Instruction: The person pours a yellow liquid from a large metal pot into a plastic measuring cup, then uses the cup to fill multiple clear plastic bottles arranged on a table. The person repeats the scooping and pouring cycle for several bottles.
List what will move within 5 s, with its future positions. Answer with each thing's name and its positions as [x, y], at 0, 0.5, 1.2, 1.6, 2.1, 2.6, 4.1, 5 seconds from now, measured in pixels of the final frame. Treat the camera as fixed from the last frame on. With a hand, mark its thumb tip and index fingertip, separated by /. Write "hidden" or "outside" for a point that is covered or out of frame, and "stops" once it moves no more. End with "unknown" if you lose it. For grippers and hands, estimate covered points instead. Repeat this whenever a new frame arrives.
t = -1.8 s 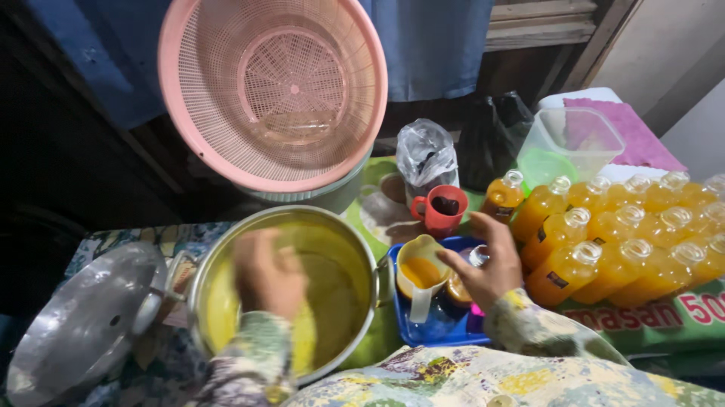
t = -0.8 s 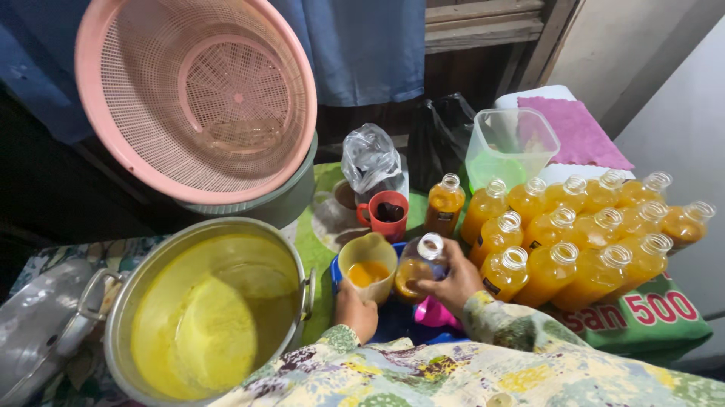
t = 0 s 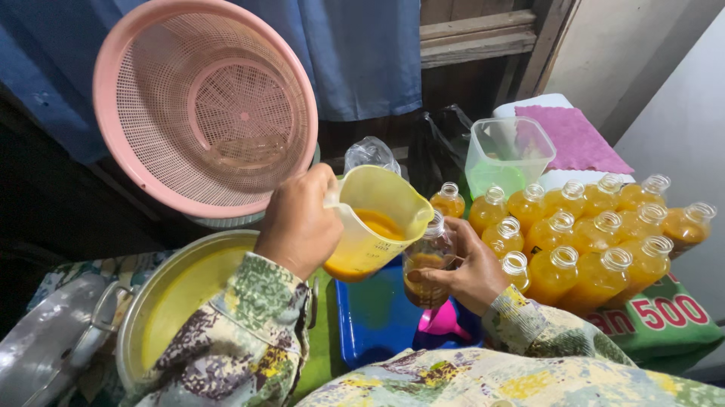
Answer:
clear plastic bottle: [428, 265] [424, 263] [422, 268] [420, 270] [418, 271] stops
left hand: [331, 193]/[330, 194] [329, 177]/[331, 173] [336, 185]/[339, 175] [337, 184]/[341, 175] [337, 184]/[344, 173] [335, 183]/[342, 173] [338, 183]/[343, 179] [340, 176]/[348, 171]
right hand: [417, 274]/[435, 221] [411, 276]/[430, 219] [406, 283]/[425, 226] [406, 288]/[424, 230] [402, 288]/[420, 231] stops

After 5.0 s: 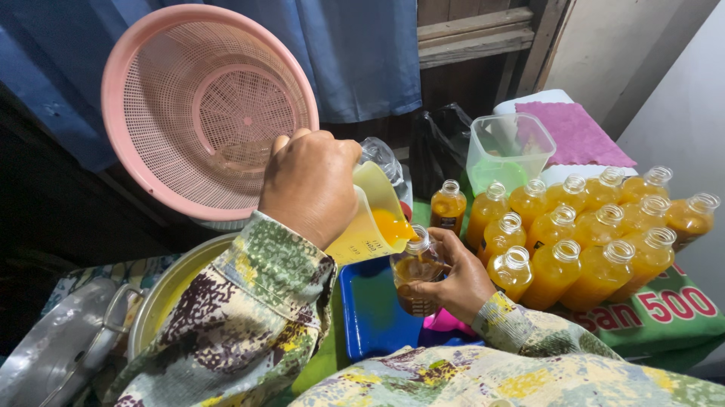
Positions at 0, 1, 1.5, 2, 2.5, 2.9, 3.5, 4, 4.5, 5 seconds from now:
translucent plastic measuring cup: [365, 219] [367, 221] [369, 225] [373, 226] [372, 226] [372, 229] [370, 238] [373, 243] stops
clear plastic bottle: [419, 272] [417, 275] [417, 280] [418, 282] [417, 282] [418, 281] [427, 286] [431, 285] [430, 289] [430, 292]
left hand: [342, 175]/[350, 170] [347, 170]/[357, 170] [348, 173]/[354, 176] [353, 174]/[357, 179] [355, 172]/[359, 177] [349, 185]/[358, 178] [358, 228]/[353, 209] [374, 228]/[365, 201] [376, 231]/[367, 202] [384, 236]/[374, 201]
right hand: [404, 291]/[420, 234] [401, 294]/[419, 237] [403, 297]/[417, 242] [402, 300]/[419, 244] [403, 299]/[418, 246] [405, 299]/[420, 243] [414, 301]/[431, 249] [417, 297]/[434, 248] [415, 302]/[433, 254] [413, 309]/[429, 260]

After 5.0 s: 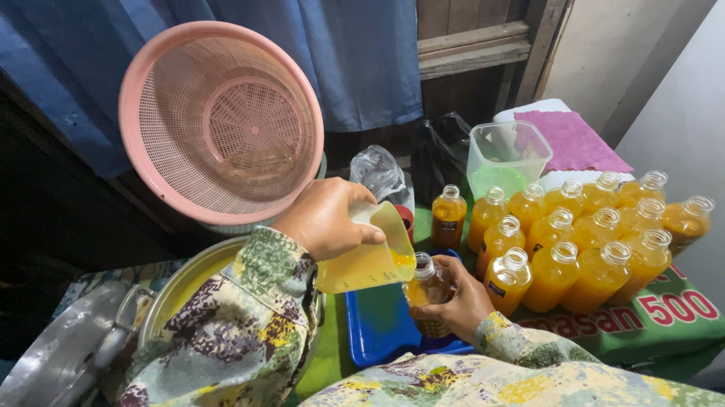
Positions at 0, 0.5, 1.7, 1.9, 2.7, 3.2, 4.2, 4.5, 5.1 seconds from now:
translucent plastic measuring cup: [367, 251] [367, 251] [370, 250] [370, 249] [373, 248] [376, 246] [383, 245] [386, 245] [393, 244]
left hand: [381, 239]/[370, 204] [383, 242]/[374, 204] [387, 240]/[380, 198] [387, 241]/[382, 198] [390, 243]/[386, 202] [392, 243]/[391, 202] [395, 246]/[403, 205] [396, 248]/[406, 210] [398, 251]/[413, 219]

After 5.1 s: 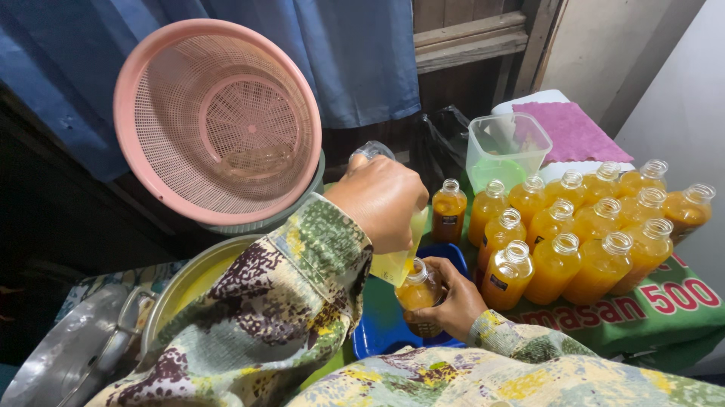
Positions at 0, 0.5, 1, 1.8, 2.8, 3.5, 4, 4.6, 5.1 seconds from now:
translucent plastic measuring cup: [392, 240] [395, 229] [394, 223] [391, 224] [391, 240] [290, 232] [245, 262] [252, 293] [261, 301]
clear plastic bottle: [419, 297] [420, 299] [420, 299] [419, 302] [423, 296] [409, 286] [388, 267] [341, 272] [264, 238]
left hand: [398, 247]/[412, 215] [405, 233]/[432, 225] [409, 247]/[429, 237] [409, 247]/[425, 241] [388, 250]/[400, 207] [285, 262]/[267, 251] [240, 286]/[223, 282] [254, 321]/[238, 318] [277, 329]/[261, 332]
right hand: [406, 318]/[418, 265] [406, 317]/[419, 266] [407, 319]/[418, 266] [405, 321]/[417, 268] [410, 309]/[423, 259] [406, 299]/[419, 246] [395, 275]/[417, 227] [369, 276]/[394, 234] [327, 235]/[348, 191]

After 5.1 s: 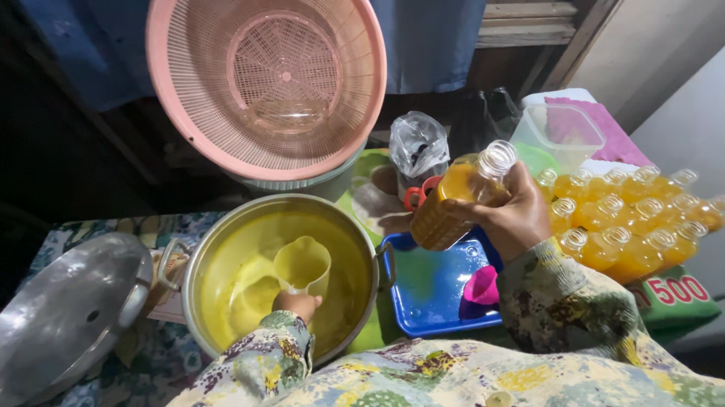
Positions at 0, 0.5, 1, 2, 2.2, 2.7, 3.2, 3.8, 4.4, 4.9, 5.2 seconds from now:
translucent plastic measuring cup: [301, 269] [303, 274] [326, 273] stops
clear plastic bottle: [459, 200] [516, 246] [666, 224] [552, 205] [536, 206] [560, 215] stops
small pink funnel: [483, 287] [483, 287] [483, 287] [483, 287] [483, 287] [483, 287] [568, 161] [585, 176] stops
blue plastic tray: [444, 283] [444, 283] [456, 278] [429, 297] [429, 298] [431, 298] [431, 300] [433, 299] [429, 299] [453, 306] [467, 301]
left hand: [319, 298]/[299, 300] [312, 290]/[275, 277] [465, 327]/[463, 319] [425, 346]/[420, 349] [425, 347]/[421, 349] [428, 352]/[424, 352] [424, 355]/[421, 352] [428, 356]/[424, 347] [393, 343]/[375, 339] [410, 361]/[398, 355] [424, 360]/[412, 357]
right hand: [452, 206]/[476, 164] [495, 249]/[524, 217] [593, 231]/[620, 193] [506, 207]/[529, 187] [498, 213]/[521, 191] [505, 294]/[494, 270] [574, 187]/[575, 180] [579, 202]/[582, 180] [506, 317]/[507, 305] [542, 318]/[537, 304] [565, 311]/[558, 300]

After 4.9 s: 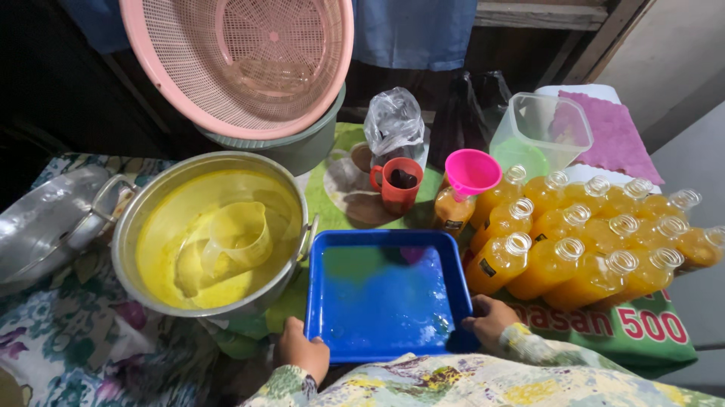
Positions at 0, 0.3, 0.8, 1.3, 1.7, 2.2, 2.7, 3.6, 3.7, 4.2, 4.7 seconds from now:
blue plastic tray: [389, 296] [398, 294] [409, 286] [359, 217] [382, 175] [410, 153] [438, 125] [536, 99] [552, 104] [548, 104] [391, 235]
left hand: [316, 339]/[306, 330] [320, 339]/[308, 333] [320, 333]/[309, 326] [256, 236]/[243, 233] [329, 164]/[282, 142] [415, 156]/[327, 112] [479, 132]/[408, 73] [489, 188]/[458, 161] [482, 195]/[441, 159] [448, 204]/[429, 176] [255, 156]/[292, 172]
right hand: [462, 323]/[464, 309] [480, 320]/[480, 308] [496, 313]/[496, 303] [460, 273]/[457, 267] [478, 241]/[468, 242] [492, 233]/[477, 238] [488, 223]/[473, 223] [518, 208]/[495, 205] [526, 206]/[498, 200] [512, 213]/[500, 214] [486, 263]/[471, 260]

